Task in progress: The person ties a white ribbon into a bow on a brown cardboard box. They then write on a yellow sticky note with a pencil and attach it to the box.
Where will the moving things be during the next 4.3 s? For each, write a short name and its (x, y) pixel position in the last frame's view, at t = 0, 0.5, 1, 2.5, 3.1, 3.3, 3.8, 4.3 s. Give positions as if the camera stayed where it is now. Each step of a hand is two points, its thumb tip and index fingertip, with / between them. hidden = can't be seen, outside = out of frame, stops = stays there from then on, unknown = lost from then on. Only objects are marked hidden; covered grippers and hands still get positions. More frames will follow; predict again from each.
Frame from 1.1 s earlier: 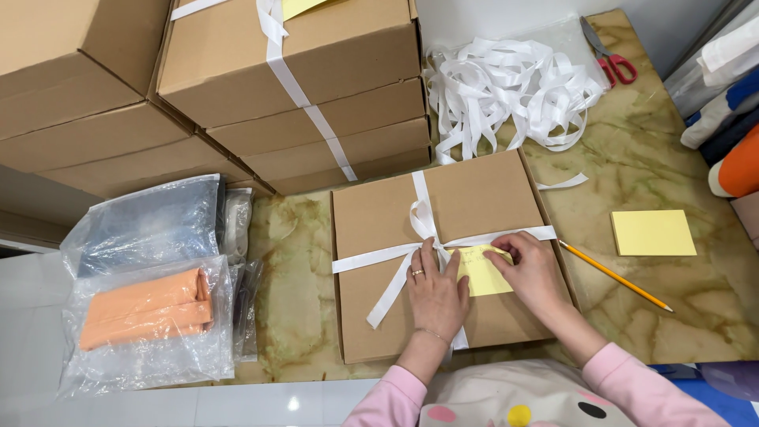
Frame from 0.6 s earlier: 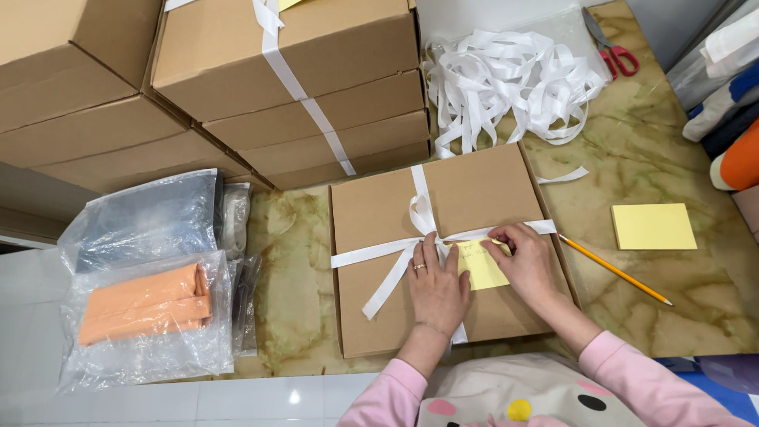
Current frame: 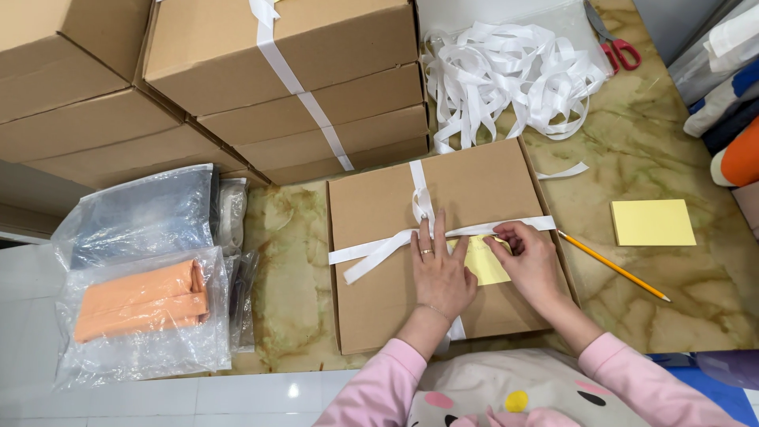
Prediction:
brown cardboard box with white ribbon bow: (446, 247) (446, 247) (446, 247) (446, 247) (439, 244) (466, 237) (591, 125) outside
yellow sticky note with handwriting: (484, 259) (489, 258) (484, 258) (475, 266) (480, 259) (511, 256) (679, 168) outside
left hand: (466, 273)/(464, 239) (471, 273)/(469, 234) (464, 272)/(448, 241) (461, 281)/(463, 248) (348, 307)/(330, 301) (381, 317)/(355, 298) (414, 273)/(373, 216) (224, 171)/(198, 134)
right hand: (492, 242)/(497, 233) (483, 243)/(509, 220) (507, 236)/(534, 214) (535, 242)/(566, 211) (561, 260)/(568, 283) (593, 260)/(595, 264) outside outside/(603, 8)

